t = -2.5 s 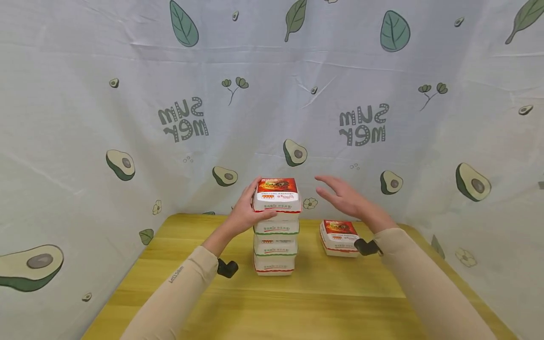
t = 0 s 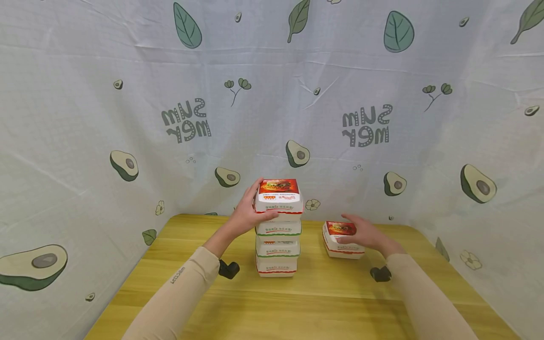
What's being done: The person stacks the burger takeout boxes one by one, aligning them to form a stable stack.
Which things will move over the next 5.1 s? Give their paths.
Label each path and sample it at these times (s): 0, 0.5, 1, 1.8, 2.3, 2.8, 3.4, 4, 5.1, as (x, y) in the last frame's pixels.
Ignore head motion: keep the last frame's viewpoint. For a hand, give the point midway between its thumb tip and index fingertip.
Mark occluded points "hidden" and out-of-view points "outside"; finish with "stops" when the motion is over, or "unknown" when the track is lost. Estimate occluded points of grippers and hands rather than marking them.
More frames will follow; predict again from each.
white burger box with red lid print: (343, 239) (343, 239) (344, 239) (344, 240) (345, 239) (346, 232) (345, 225) (343, 217) (336, 201)
right hand: (350, 229) (351, 236) (353, 240) (353, 241) (353, 240) (355, 233) (355, 225) (355, 219) (350, 201)

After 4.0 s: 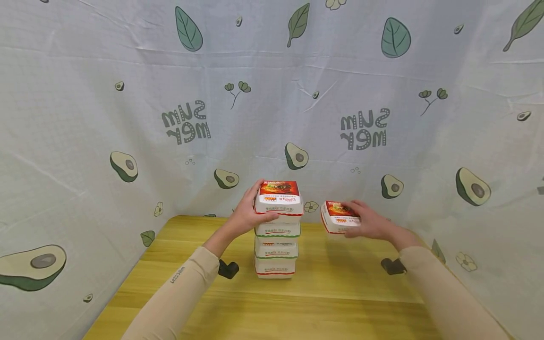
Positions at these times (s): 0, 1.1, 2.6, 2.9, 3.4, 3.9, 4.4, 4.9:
white burger box with red lid print: (342, 218) (335, 202) (319, 178) (314, 176) (305, 177) (297, 178) (292, 177) (286, 177)
right hand: (353, 220) (348, 203) (331, 178) (325, 176) (316, 176) (308, 175) (301, 174) (293, 175)

